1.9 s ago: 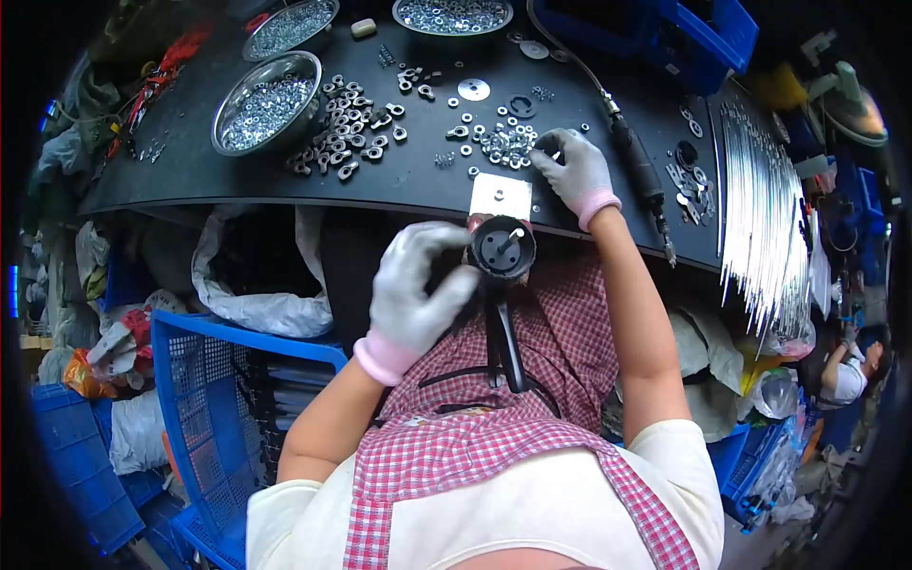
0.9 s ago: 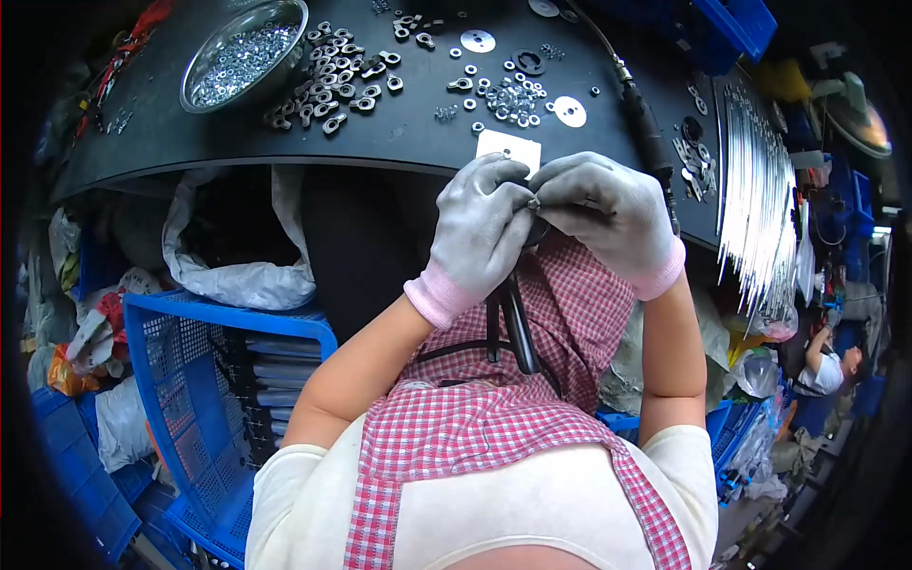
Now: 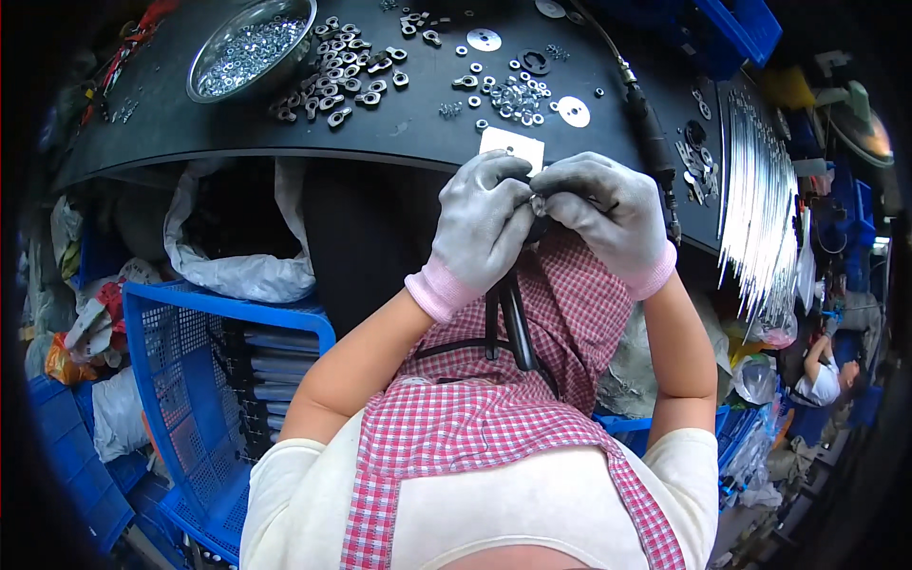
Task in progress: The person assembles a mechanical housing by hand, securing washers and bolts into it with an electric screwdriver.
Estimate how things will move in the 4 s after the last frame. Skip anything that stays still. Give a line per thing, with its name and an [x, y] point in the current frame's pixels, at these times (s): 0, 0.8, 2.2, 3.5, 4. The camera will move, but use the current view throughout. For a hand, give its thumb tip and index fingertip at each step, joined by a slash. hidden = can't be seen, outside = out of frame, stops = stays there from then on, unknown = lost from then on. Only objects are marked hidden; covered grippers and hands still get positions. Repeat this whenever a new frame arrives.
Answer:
black caulking gun frame with steel rod: [513, 254] [517, 234] stops
left hand: [527, 208]/[524, 194] [533, 248]/[529, 185] [535, 244]/[515, 168] stops
right hand: [544, 208]/[540, 180] [568, 117]/[574, 96] [555, 197]/[545, 174] [545, 228]/[551, 181] [600, 232]/[565, 154]

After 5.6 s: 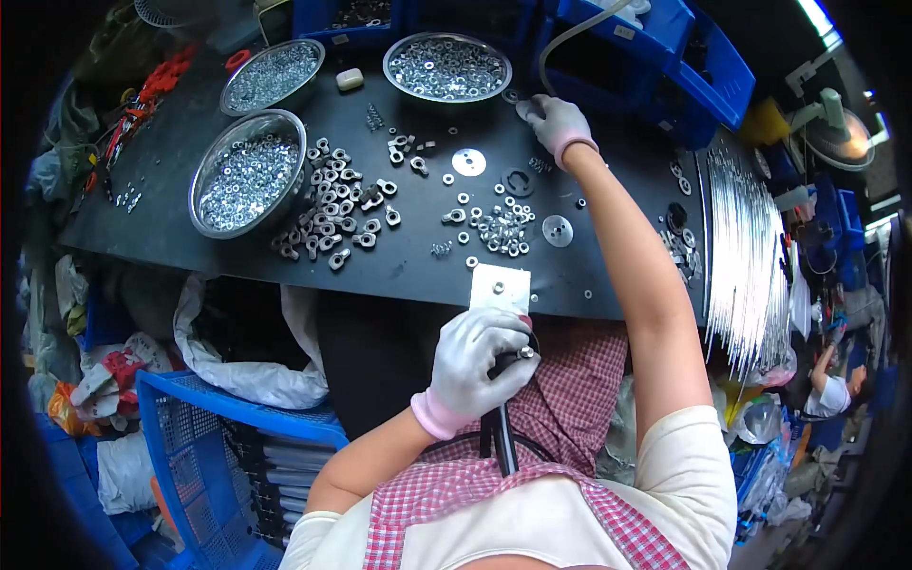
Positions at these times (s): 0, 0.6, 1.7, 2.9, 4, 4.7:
white plastic disc: [526, 110] [526, 110] [526, 110] [523, 336] [532, 331] [534, 326]
large metal washer: [510, 95] [502, 111] [524, 346] hidden hidden hidden
left hand: [527, 355]/[520, 345] [528, 355]/[523, 338] [543, 381]/[527, 307] [537, 362]/[522, 311] [545, 367]/[537, 308] [548, 357]/[521, 300]
right hand: [531, 118]/[533, 109] [498, 109]/[505, 99] [552, 360]/[541, 352] [548, 360]/[546, 349] [529, 247]/[535, 234] [530, 244]/[538, 226]

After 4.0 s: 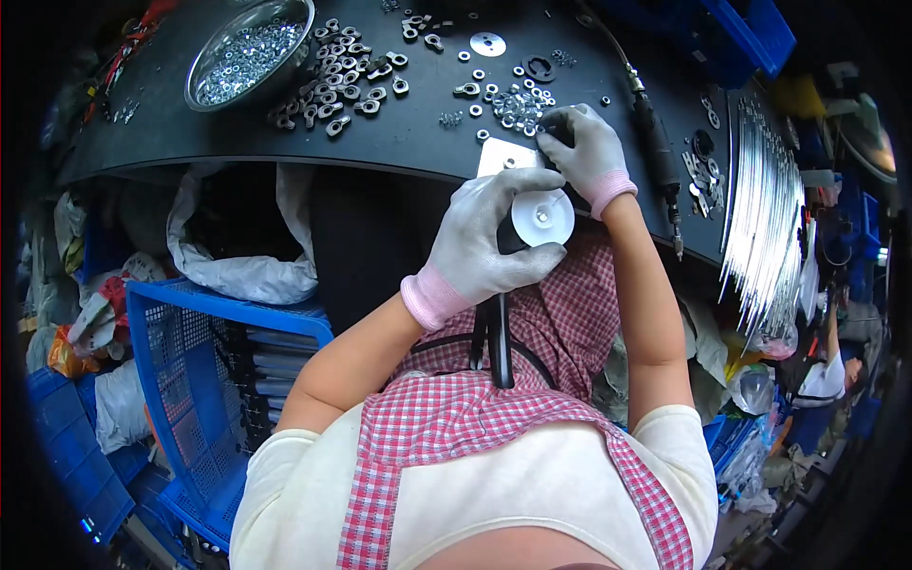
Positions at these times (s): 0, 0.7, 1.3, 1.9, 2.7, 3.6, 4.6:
black caulking gun frame with steel rod: [510, 249] [513, 247] [522, 244] [529, 238] [517, 241] [513, 235] [666, 329]
white plastic disc: [543, 217] [541, 214] [541, 216] [548, 214] [548, 206] [543, 208] [839, 318]
small steel lock nut: hidden [570, 128] [555, 214] [559, 210] [555, 203] [554, 200] hidden
left hand: [556, 253]/[551, 182] [559, 246]/[533, 173] [573, 244]/[540, 176] [575, 246]/[541, 169] [537, 248]/[522, 165] [550, 241]/[495, 168] [531, 317]/[537, 286]
right hand: [545, 137]/[553, 126] [546, 134]/[556, 118] [571, 225]/[569, 196] [575, 229]/[579, 209] [562, 222]/[567, 159] [535, 232]/[549, 182] [772, 358]/[867, 199]

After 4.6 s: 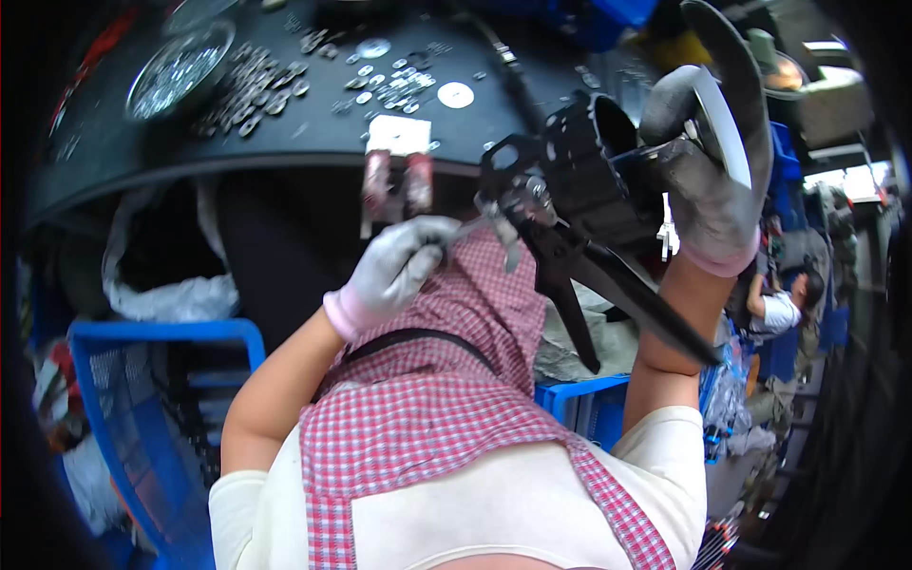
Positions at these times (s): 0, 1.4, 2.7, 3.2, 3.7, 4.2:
black caulking gun frame with steel rod: [563, 207] [624, 204] [606, 194] [583, 223] [610, 190] [606, 195]
white plastic disc: [724, 128] [741, 116] [750, 139] [741, 175] [759, 90] [747, 94]
large metal washer: hidden hidden [700, 141] [726, 175] [744, 94] hidden
small steel hex nut: hidden hidden [691, 148] [712, 177] [728, 100] [721, 109]
left hand: [441, 260]/[443, 234] [484, 277]/[477, 295] [435, 254]/[432, 261] [434, 261]/[429, 266] [452, 262]/[449, 277] [454, 265]/[454, 280]
right hand: [659, 155]/[686, 15] [676, 144]/[666, 90] [749, 177]/[706, 87] [767, 311]/[760, 60] [798, 196]/[690, 44] [753, 129]/[705, 49]

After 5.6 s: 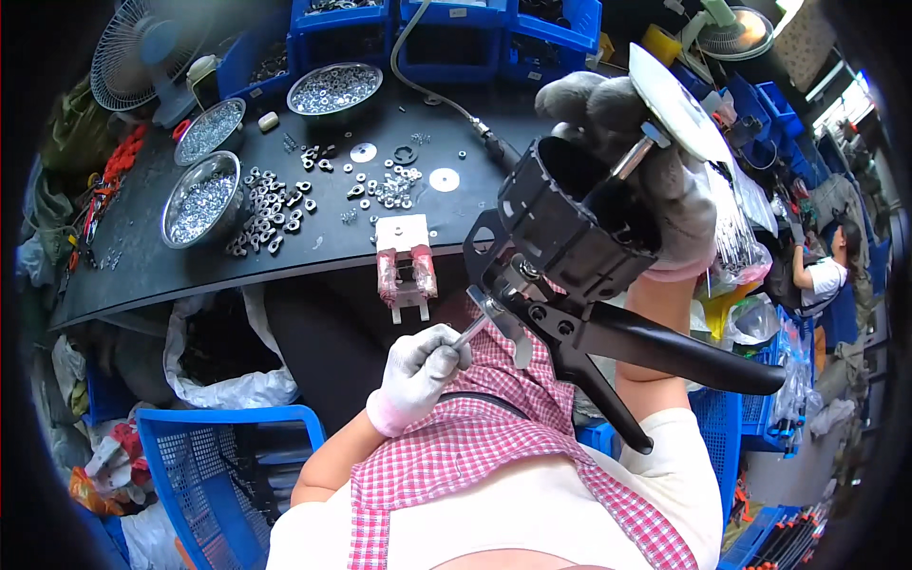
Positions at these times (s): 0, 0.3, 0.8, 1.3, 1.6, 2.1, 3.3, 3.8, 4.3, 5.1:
black caulking gun frame with steel rod: [556, 268] [558, 269] [560, 293] [559, 290] [559, 293] [552, 295] [530, 295] [515, 322] [515, 330] [505, 335]
white plastic disc: [678, 104] [689, 97] [715, 124] [683, 100] [702, 107] [695, 103] [652, 111] [614, 162] [619, 181] [609, 186]
small steel hex nut: [656, 135] [657, 139] [681, 171] [660, 151] [669, 156] [666, 156] [621, 156] [595, 191] [595, 215] hidden
left hand: [456, 351]/[460, 365] [458, 352]/[460, 368] [455, 358]/[464, 368] [461, 368]/[463, 386] [461, 366]/[464, 389] [463, 366]/[462, 389] [454, 361]/[461, 380] [447, 374]/[458, 389] [444, 376]/[452, 392] [434, 378]/[447, 394]
right hand: [686, 165]/[603, 129] [707, 145]/[614, 125] [703, 202]/[589, 129] [710, 156]/[621, 142] [697, 266]/[640, 219] [703, 174]/[626, 171] [671, 146]/[592, 169] [692, 328]/[576, 103] [686, 309]/[559, 87] [658, 309]/[505, 26]

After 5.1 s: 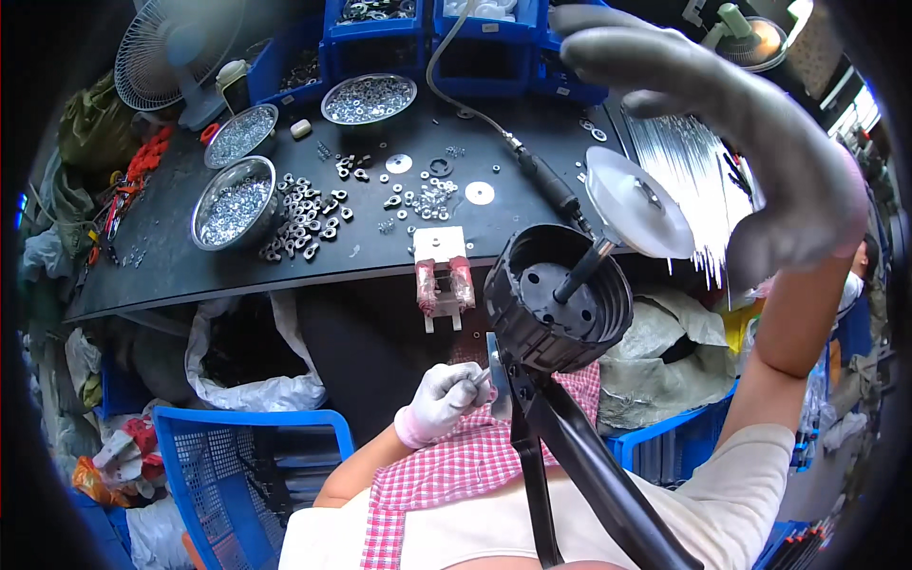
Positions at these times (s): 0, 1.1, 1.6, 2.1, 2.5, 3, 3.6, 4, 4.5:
black caulking gun frame with steel rod: [542, 345] [494, 276] [493, 260] [330, 123] [380, 114] [396, 131] [387, 152] [386, 161] [408, 156]
white plastic disc: [640, 202] [534, 132] [517, 164] [501, 195] stops
small steel hex nut: hidden [528, 149] [519, 131] [469, 94] [423, 65] [364, 34] [347, 78] [347, 85] [374, 79]
small steel lock nut: [656, 201] [534, 119] hidden hidden hidden hidden hidden hidden hidden
left hand: [473, 386]/[482, 401] [447, 349]/[463, 373] [451, 335]/[462, 362] [370, 302]/[398, 281] [382, 277]/[362, 249] [390, 233]/[360, 147] [403, 234]/[374, 172] [402, 228]/[378, 183] [409, 231]/[393, 180]
right hand: [697, 319]/[574, 60] [498, 177]/[493, 155] [484, 85]/[471, 67] [502, 189]/[481, 168] [477, 328]/[456, 293] [488, 341]/[466, 311] [488, 339]/[472, 313] [483, 337]/[466, 307] [486, 328]/[475, 283]

